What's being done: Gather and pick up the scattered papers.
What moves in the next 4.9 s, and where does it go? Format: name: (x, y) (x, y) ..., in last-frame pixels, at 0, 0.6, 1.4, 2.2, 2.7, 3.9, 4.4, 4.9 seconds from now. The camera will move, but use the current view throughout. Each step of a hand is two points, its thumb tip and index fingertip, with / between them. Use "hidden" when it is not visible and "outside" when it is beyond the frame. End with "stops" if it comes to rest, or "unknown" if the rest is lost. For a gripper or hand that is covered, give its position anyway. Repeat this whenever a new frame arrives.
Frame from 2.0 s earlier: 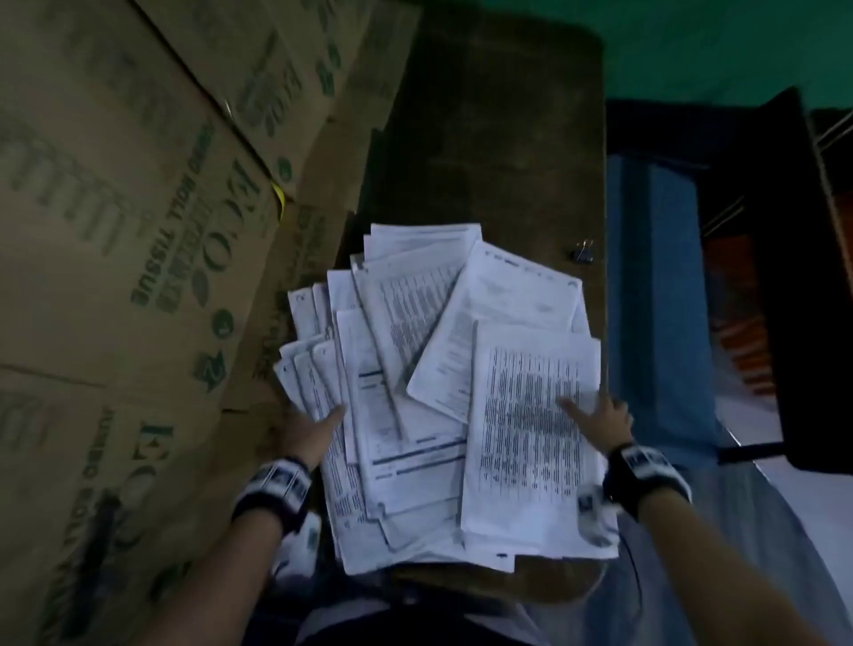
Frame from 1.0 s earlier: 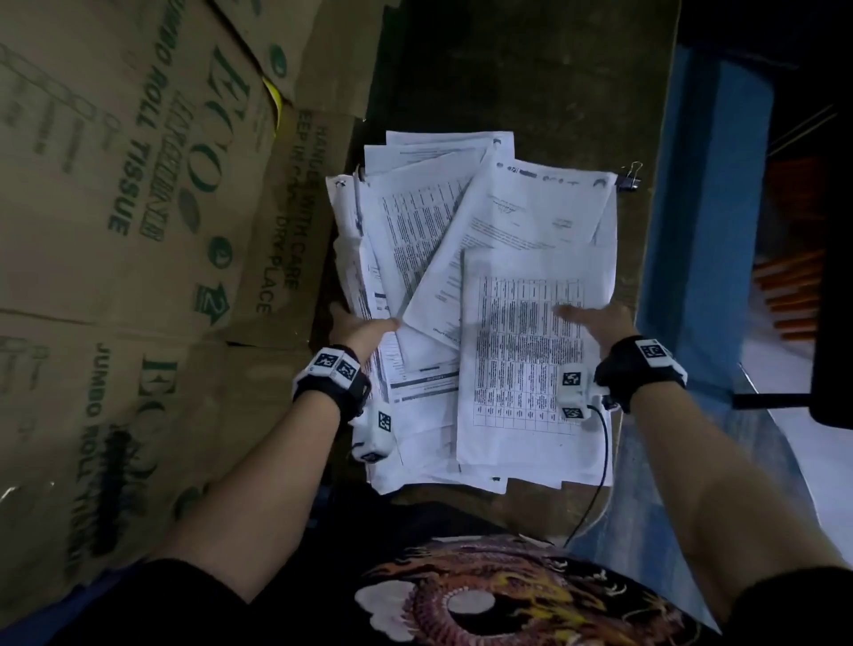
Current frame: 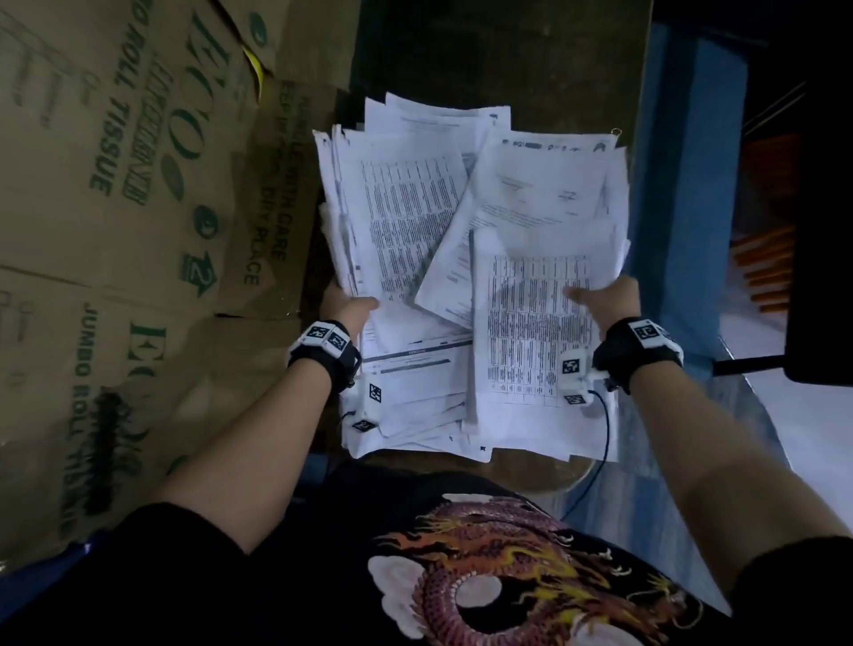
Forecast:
stack of white printed papers: (475, 282) (486, 289) (461, 291) (464, 278) (451, 275) (519, 95) (529, 104) (517, 119)
left hand: (380, 303)/(360, 285) (350, 293)/(310, 269) (372, 256)/(371, 277) (399, 288)/(378, 276) (395, 272)/(380, 272) (399, 190)/(362, 154) (419, 206)/(381, 172) (403, 208)/(384, 172)
right hand: (563, 289)/(594, 284) (616, 305)/(631, 295) (513, 287)/(541, 265) (520, 279)/(548, 300) (492, 281)/(516, 287) (583, 202)/(613, 173) (575, 204)/(607, 174) (552, 215)/(576, 174)

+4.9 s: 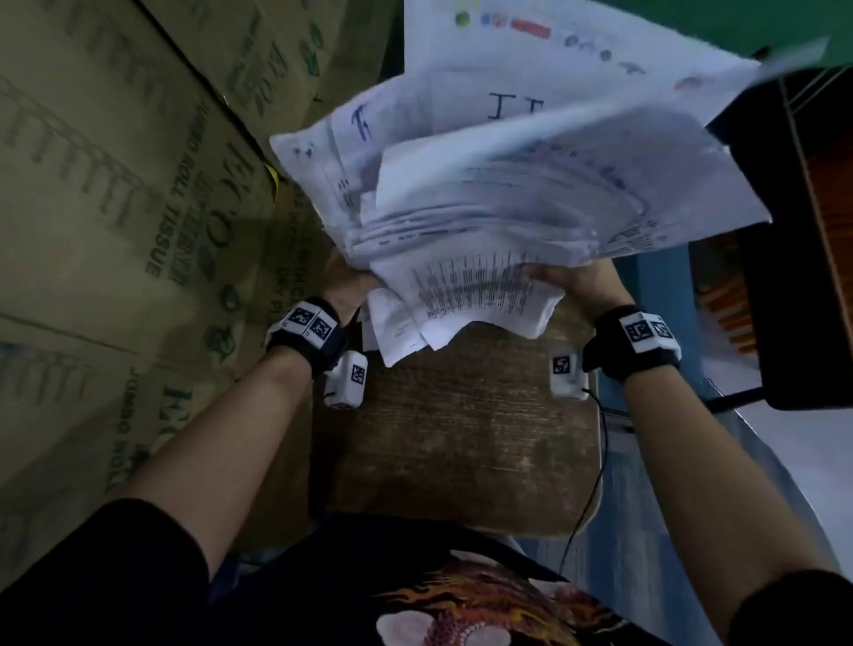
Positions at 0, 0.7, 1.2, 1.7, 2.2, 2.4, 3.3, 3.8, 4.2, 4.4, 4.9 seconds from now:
stack of white printed papers: (486, 200) (491, 193) (490, 191) (487, 213) (478, 186) (485, 166) (488, 194) (478, 177) (478, 200) (474, 176) (468, 320)
left hand: (403, 272)/(384, 246) (397, 268)/(373, 242) (419, 264)/(397, 239) (399, 259)/(381, 230) (413, 232)/(380, 207) (413, 225)/(391, 202) (402, 255)/(384, 228) (409, 218)/(383, 210) (423, 247)/(394, 230) (422, 221)/(386, 217) (350, 291)/(319, 237)
right hand: (523, 268)/(539, 237) (534, 263)/(545, 240) (521, 256)/(536, 228) (544, 262)/(550, 239) (511, 239)/(531, 220) (516, 229)/(537, 201) (527, 243)/(540, 212) (520, 224)/(532, 206) (511, 246)/(519, 233) (513, 221)/(526, 210) (475, 282)/(470, 262)

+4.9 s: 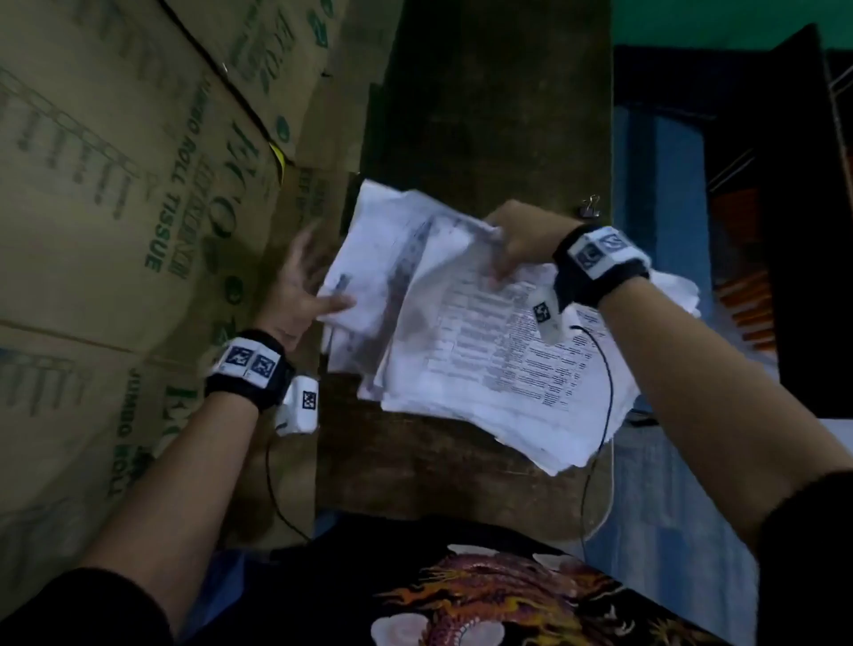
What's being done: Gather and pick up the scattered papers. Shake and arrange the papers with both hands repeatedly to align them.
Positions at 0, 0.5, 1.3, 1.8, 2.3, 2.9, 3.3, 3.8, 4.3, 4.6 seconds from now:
stack of white printed papers: (486, 326) (463, 356) (456, 347) (464, 348) (460, 349) (468, 343) (473, 348) (482, 344) (467, 314) (482, 350)
left hand: (362, 294)/(329, 231) (369, 339)/(343, 340) (326, 330)/(311, 323) (325, 337)/(312, 329) (341, 383)/(310, 386) (359, 364)/(348, 381) (334, 358)/(326, 379) unknown
right hand: (495, 285)/(490, 262) (448, 318)/(449, 269) (412, 426)/(361, 358) (431, 426)/(380, 364) (429, 427)/(375, 364) (403, 426)/(382, 370) (414, 435)/(394, 375) (401, 381)/(396, 346) (558, 348)/(558, 328) (579, 389)/(584, 371)

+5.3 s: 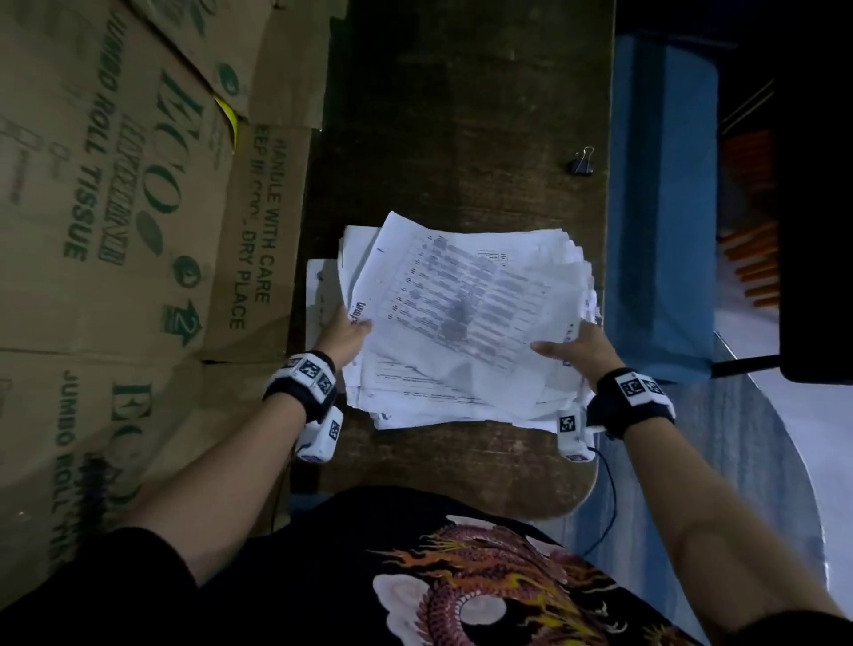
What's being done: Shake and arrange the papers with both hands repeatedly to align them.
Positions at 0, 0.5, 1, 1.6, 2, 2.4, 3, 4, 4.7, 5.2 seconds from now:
stack of white printed papers: (462, 324) (488, 285) (483, 312) (475, 327) (481, 331) (485, 328) (437, 333) (469, 320) (473, 250) (462, 283)
left hand: (375, 315)/(359, 306) (384, 288)/(371, 266) (375, 273)/(378, 267) (390, 313)/(376, 293) (404, 322)/(348, 305) (415, 338)/(404, 320) (349, 336)/(314, 324) (389, 322)/(361, 286) (354, 285)/(336, 263) (361, 301)/(357, 287)
right hand: (532, 345)/(543, 324) (581, 309)/(596, 283) (587, 307)/(601, 274) (554, 293)/(587, 258) (553, 330)/(599, 328) (567, 339)/(588, 330) (510, 326)/(544, 302) (531, 321)/(566, 306) (565, 296)/(586, 278) unknown

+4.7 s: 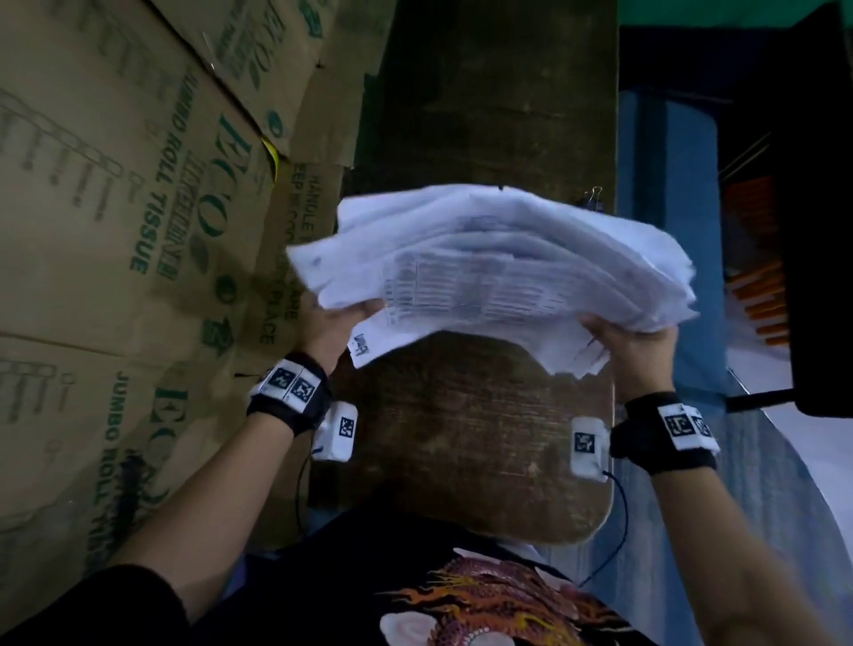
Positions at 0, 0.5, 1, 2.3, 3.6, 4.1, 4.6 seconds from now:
stack of white printed papers: (493, 273) (481, 305) (511, 268) (471, 295) (497, 271) (480, 261) (482, 241)
left hand: (382, 304)/(367, 283) (387, 320)/(384, 307) (389, 294)/(373, 281) (368, 306)/(356, 257) (463, 266)/(453, 228) (417, 239)/(392, 212) (407, 247)/(386, 228)

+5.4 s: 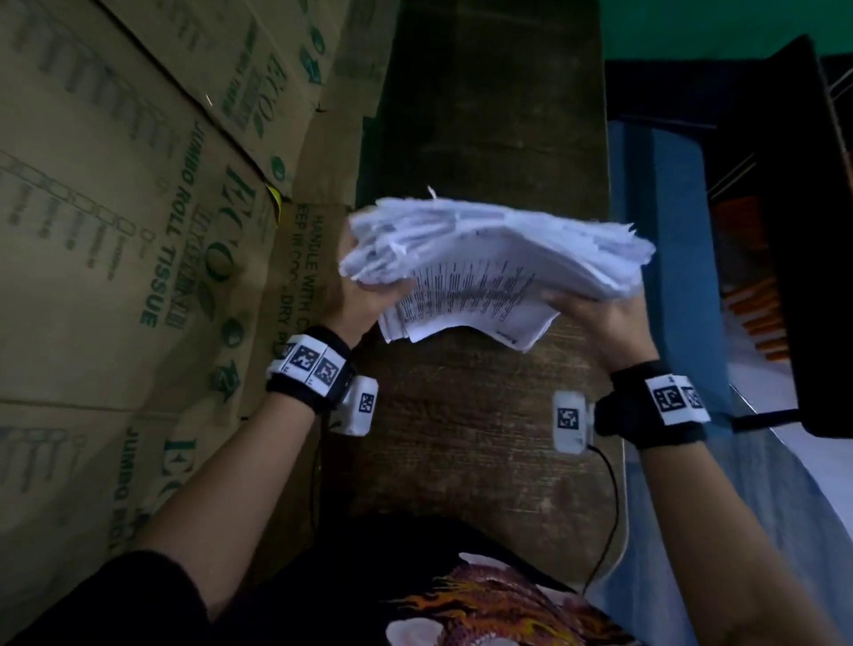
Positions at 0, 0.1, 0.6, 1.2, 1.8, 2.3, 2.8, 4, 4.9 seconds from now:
stack of white printed papers: (486, 264) (485, 279) (476, 304) (480, 328) (459, 337) (458, 311) (465, 322) (453, 298) (458, 313)
left hand: (421, 270)/(405, 243) (426, 272)/(406, 254) (409, 280)/(411, 244) (441, 322)/(435, 246) (380, 310)/(364, 291) (363, 326)/(349, 323) (359, 317)/(347, 312) (373, 365)/(352, 342) (369, 329)/(363, 296)
right hand: (545, 296)/(575, 242) (547, 302)/(577, 250) (543, 306)/(556, 275) (482, 274)/(480, 257) (567, 333)/(578, 302) (553, 341)/(562, 314) (552, 316)/(550, 318) (529, 376)/(538, 363) (551, 337)/(560, 297)

